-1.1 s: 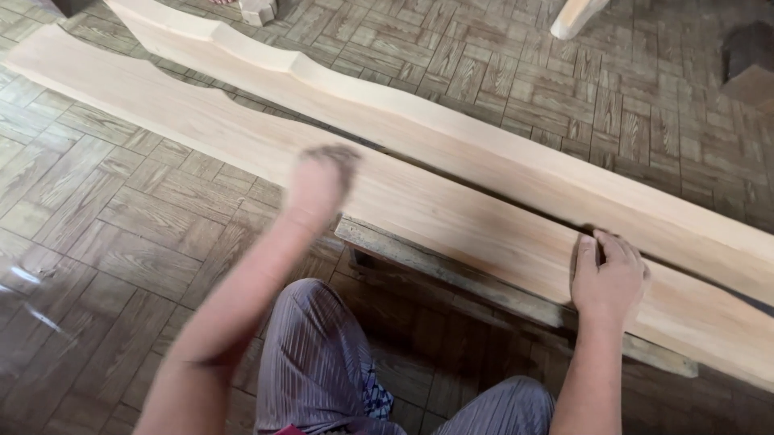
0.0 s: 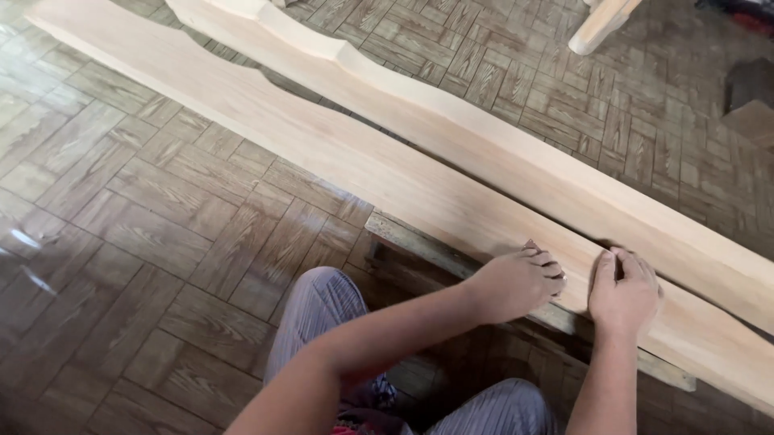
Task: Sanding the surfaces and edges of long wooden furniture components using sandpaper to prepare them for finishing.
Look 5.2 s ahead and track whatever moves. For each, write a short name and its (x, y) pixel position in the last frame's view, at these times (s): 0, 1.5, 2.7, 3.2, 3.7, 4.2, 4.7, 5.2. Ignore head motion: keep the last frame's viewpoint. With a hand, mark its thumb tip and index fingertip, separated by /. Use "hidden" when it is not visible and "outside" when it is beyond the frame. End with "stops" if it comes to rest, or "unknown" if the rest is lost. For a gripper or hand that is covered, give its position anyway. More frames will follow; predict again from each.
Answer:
small folded piece of sandpaper: (544, 262) (414, 165) (516, 214) (335, 116) (371, 127) (419, 161) (533, 221) (394, 130)
left hand: (543, 286)/(552, 281) (412, 194)/(433, 176) (501, 229)/(518, 212) (347, 125)/(357, 121) (376, 152)/(385, 141) (414, 192)/(432, 171) (525, 214)/(532, 222) (415, 135)/(418, 135)
right hand: (611, 254)/(612, 250) (614, 254)/(613, 248) (622, 253)/(613, 252) (612, 257)/(612, 250) (615, 255)/(618, 251) (595, 249)/(606, 242) (527, 228)/(553, 201) (612, 269)/(612, 250)

